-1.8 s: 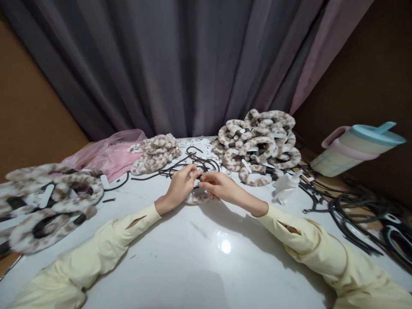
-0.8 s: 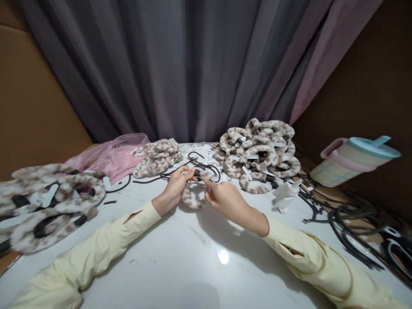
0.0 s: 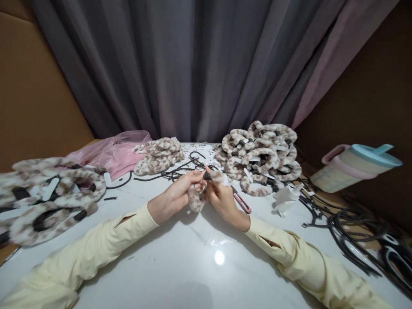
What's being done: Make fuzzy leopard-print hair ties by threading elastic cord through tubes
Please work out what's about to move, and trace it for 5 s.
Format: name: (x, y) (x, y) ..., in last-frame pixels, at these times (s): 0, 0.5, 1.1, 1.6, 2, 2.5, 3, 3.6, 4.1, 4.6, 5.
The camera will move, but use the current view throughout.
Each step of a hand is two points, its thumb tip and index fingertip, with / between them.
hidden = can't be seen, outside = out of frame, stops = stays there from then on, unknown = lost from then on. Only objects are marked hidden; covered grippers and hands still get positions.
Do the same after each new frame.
fuzzy leopard-print hair tie with black cord: (201, 191) (209, 183) (201, 186) (203, 187) (206, 189) (203, 191) (197, 191) (199, 191) (200, 189) (207, 178) (204, 183)
left hand: (207, 173)/(204, 177) (207, 178)/(205, 182) (199, 176)/(200, 177) (202, 177)/(201, 180) (207, 180)/(204, 185) (208, 179)/(201, 185) (204, 174)/(201, 178) (207, 176)/(198, 181) (204, 172)/(201, 180) (204, 175)/(206, 174) (201, 176)/(204, 178)
right hand: (208, 185)/(203, 189) (204, 187)/(214, 196) (202, 185)/(205, 192) (209, 184)/(208, 190) (214, 180)/(210, 185) (212, 178)/(207, 169) (204, 187)/(201, 189) (203, 182)/(204, 193) (203, 182)/(207, 194) (204, 179)/(205, 183) (202, 179)/(203, 186)

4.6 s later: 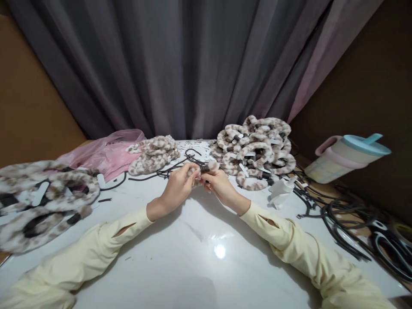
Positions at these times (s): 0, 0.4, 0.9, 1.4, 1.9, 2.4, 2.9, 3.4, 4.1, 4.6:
fuzzy leopard-print hair tie with black cord: (202, 174) (199, 180) (197, 189) (196, 191) (195, 201) (198, 203) (203, 219) (205, 209) stops
left hand: (199, 172)/(200, 170) (196, 173)/(199, 175) (196, 175)/(199, 177) (197, 175)/(199, 178) (200, 178)/(199, 180) (200, 181)/(201, 183) (202, 218)/(201, 214) (219, 205)/(216, 220) (212, 213)/(209, 222) (214, 210)/(209, 218)
right hand: (199, 176)/(200, 180) (196, 175)/(199, 182) (202, 180)/(200, 185) (207, 178)/(202, 180) (203, 175)/(205, 178) (199, 178)/(204, 178) (208, 204)/(208, 204) (220, 213)/(210, 207) (223, 213)/(210, 210) (225, 211)/(213, 212)

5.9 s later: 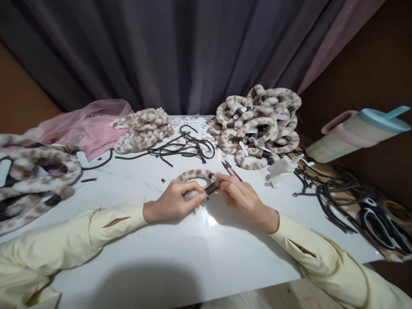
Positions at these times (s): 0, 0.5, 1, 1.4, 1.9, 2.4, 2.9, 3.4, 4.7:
fuzzy leopard-print hair tie with black cord: (196, 185) (196, 186) (195, 189) (195, 189) (194, 189) (193, 184) (188, 183) (192, 183) (191, 189)
left hand: (204, 194)/(203, 199) (206, 195)/(204, 202) (206, 183)/(193, 193) (209, 185)/(196, 195) (209, 187)/(193, 197) (207, 191)/(204, 199) (202, 198)/(207, 200) (206, 191)/(208, 192) (210, 182)/(204, 191)
right hand: (226, 188)/(215, 188) (227, 188)/(214, 185) (212, 194)/(207, 191) (222, 191)/(213, 196) (222, 191)/(215, 197) (218, 191)/(212, 195) (210, 191)/(204, 184) (212, 191)/(209, 189) (211, 191)/(220, 197)

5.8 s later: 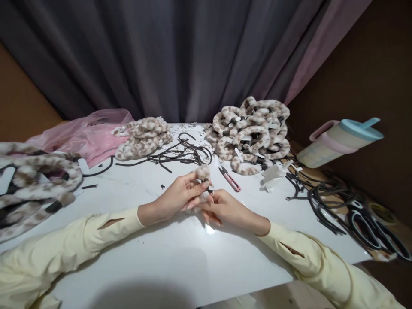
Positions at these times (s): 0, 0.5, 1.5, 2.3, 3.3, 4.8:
fuzzy leopard-print hair tie with black cord: (198, 188) (192, 187) (189, 185) stops
pink thread snips: (230, 179) (230, 179) (229, 172) (217, 206) (218, 204) (215, 206)
left hand: (213, 183)/(209, 186) (210, 187)/(204, 193) (208, 183)/(207, 194) (205, 188)/(208, 197) (211, 187)/(206, 195) (212, 190)/(206, 194)
right hand: (196, 201)/(204, 218) (208, 199)/(216, 206) (236, 178)/(232, 180) (218, 212)/(217, 199) (216, 209)/(216, 200) (214, 208)/(210, 199)

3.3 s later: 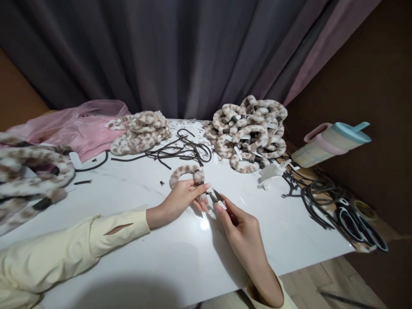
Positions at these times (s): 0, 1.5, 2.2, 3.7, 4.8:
pink thread snips: (220, 202) (217, 203) (235, 202) stops
white glue bottle: (273, 171) (273, 171) (273, 171) (234, 194) (234, 195)
right hand: (218, 206)/(217, 197) (216, 206)/(211, 196) (253, 192)/(254, 192) (237, 195)/(232, 191) (237, 195)/(232, 193)

